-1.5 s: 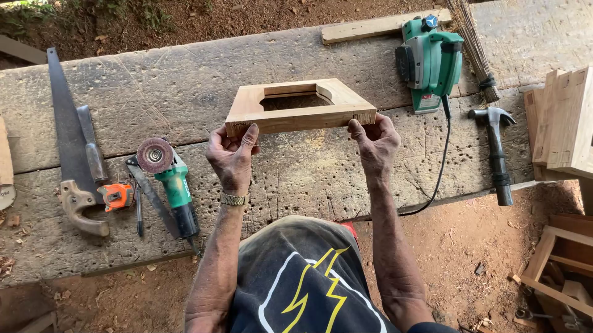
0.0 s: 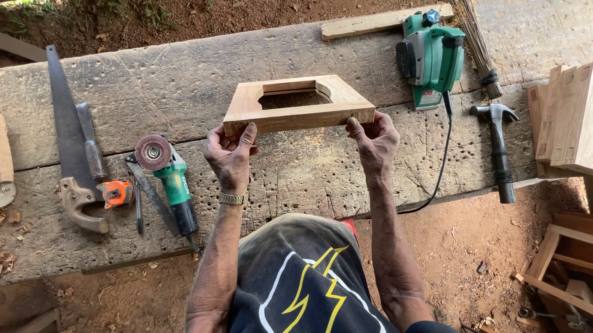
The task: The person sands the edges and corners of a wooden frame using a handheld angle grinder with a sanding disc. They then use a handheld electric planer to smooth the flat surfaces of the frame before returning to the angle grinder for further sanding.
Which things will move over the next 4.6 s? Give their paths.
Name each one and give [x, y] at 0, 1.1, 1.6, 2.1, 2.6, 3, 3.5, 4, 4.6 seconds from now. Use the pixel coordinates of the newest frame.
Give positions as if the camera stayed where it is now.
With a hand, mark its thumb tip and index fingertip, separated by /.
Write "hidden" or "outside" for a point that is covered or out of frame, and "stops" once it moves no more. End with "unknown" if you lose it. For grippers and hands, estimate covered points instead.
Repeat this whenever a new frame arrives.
square wooden frame: [296, 100] [294, 142] [291, 141] [291, 148] [262, 151] [282, 139] stops
green angle grinder with sanding disc: [172, 181] [172, 181] [172, 181] [172, 181] [165, 190] [194, 201] [376, 232] [365, 224] [324, 221]
left hand: [251, 127]/[235, 124] [252, 136]/[250, 125] [313, 215]/[303, 173] [297, 205]/[307, 185] [189, 211]/[159, 215] [213, 243]/[209, 233] [322, 275]/[335, 263] [328, 256]/[341, 245] [335, 276]/[318, 246]
right hand: [352, 120]/[362, 113] [321, 214]/[317, 190] [331, 187]/[340, 164] [311, 191]/[341, 160] [303, 199]/[317, 185] [221, 229]/[227, 214] [380, 223]/[369, 214] [377, 219]/[363, 212] [308, 230]/[327, 214]

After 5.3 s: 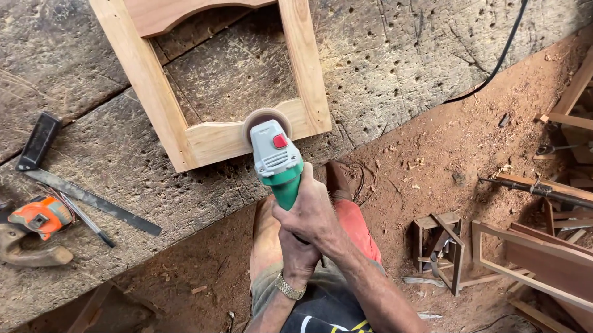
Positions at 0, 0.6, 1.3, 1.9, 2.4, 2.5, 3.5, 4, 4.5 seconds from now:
square wooden frame: [219, 59] [219, 59] [217, 58] [202, 57] [199, 56] [201, 58] [201, 58] [201, 58] [202, 63]
green angle grinder with sanding disc: [283, 178] [333, 167] [265, 180] [299, 166] [325, 161] [308, 168] [309, 157] [299, 160] [244, 181]
left hand: [327, 229]/[311, 209] [362, 225]/[346, 205] [191, 5]/outside [183, 5]/outside [178, 6]/outside [176, 5]/outside [180, 3]/outside [173, 4]/outside [178, 7]/outside
right hand: [272, 200]/[293, 171] [316, 188]/[341, 162] [257, 200]/[284, 175] [289, 186]/[311, 163] [312, 179]/[335, 154] [299, 187]/[321, 160] [299, 175]/[321, 150] [294, 179]/[314, 151] [254, 200]/[266, 174]

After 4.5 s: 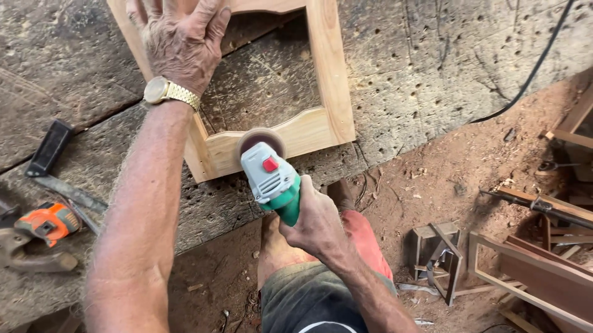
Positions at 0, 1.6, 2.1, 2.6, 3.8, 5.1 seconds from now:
square wooden frame: [243, 68] hidden hidden [276, 73] [271, 72] [250, 82]
green angle grinder with sanding disc: [282, 196] [321, 193] [296, 195] [302, 211] [291, 202] [489, 182]
right hand: [285, 214]/[300, 188] [312, 210]/[333, 182] [288, 214]/[308, 186] [284, 227]/[305, 203] [276, 220]/[299, 191] [445, 195]/[477, 169]

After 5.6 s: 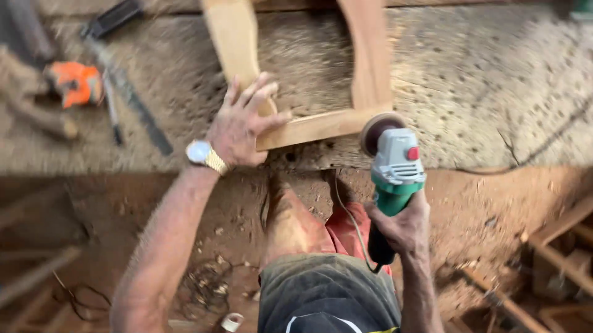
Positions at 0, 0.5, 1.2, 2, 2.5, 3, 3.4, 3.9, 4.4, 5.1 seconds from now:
square wooden frame: [301, 51] [309, 62] [309, 67] [297, 69] [304, 65] [312, 61] [303, 59] [297, 59] [303, 55] [293, 59]
green angle grinder with sanding disc: [395, 187] [269, 201] [297, 201] [329, 197] [269, 200] [298, 188] [328, 180] [366, 176] [267, 184] [348, 175]
left hand: [264, 148]/[284, 112] [265, 36]/[262, 17] [267, 44]/[257, 39] [247, 52]/[240, 27] unknown
right hand: [366, 204]/[394, 181] [262, 222]/[281, 196] [287, 218]/[310, 196] [311, 211]/[336, 193] [259, 223]/[282, 198] [287, 205]/[309, 185] [316, 196]/[340, 178] [344, 192]/[375, 172] [265, 203]/[284, 183] [331, 191]/[359, 170]

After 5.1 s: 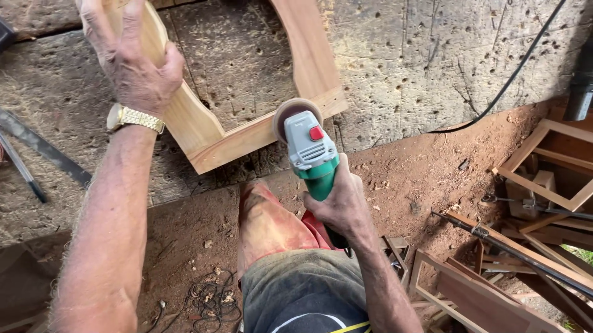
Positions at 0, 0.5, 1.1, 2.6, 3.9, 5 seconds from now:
square wooden frame: [230, 54] [213, 50] [220, 94] [125, 157] [154, 147] [193, 67]
green angle grinder with sanding disc: [317, 171] [424, 165] [412, 190] [437, 205] [427, 215] [378, 207]
left hand: [166, 57]/outside [258, 108]/[233, 74] [236, 188]/[218, 166] [145, 223]/[88, 186] [123, 213]/[120, 187] [271, 152]/[249, 116]
right hand: [303, 192]/[327, 163] [389, 180]/[420, 149] [384, 205]/[413, 168] [403, 212]/[438, 180] [394, 225]/[427, 192] [349, 228]/[374, 194]

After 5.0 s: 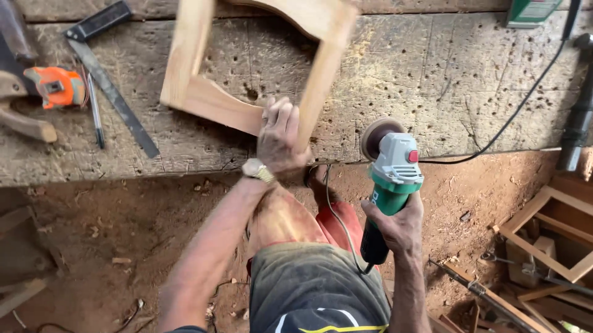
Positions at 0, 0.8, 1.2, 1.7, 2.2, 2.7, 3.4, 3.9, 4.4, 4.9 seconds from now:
square wooden frame: [258, 60] [315, 63] [315, 66] [312, 65] [315, 66] [311, 64] [309, 67] [303, 69] [306, 65] [306, 62]
green angle grinder with sanding disc: [391, 188] [309, 203] [297, 197] [317, 184] [350, 177] [299, 185] [333, 171] [371, 159] [317, 182] [286, 182]
left hand: [303, 139]/[292, 105] [272, 59]/[252, 47] [269, 59]/[253, 49] [265, 61]/[252, 55] [265, 60]/[249, 50] [265, 60]/[249, 50] [258, 64]/[243, 43] [256, 65]/[235, 32] [259, 58]/[239, 45] [260, 58]/[240, 45]
right hand: [365, 203]/[388, 178] [303, 225]/[318, 197] [293, 217]/[306, 189] [307, 203]/[326, 177] [330, 192]/[353, 165] [292, 204]/[311, 179] [326, 190]/[344, 168] [353, 177]/[375, 154] [306, 202]/[326, 174] [282, 200]/[299, 177]

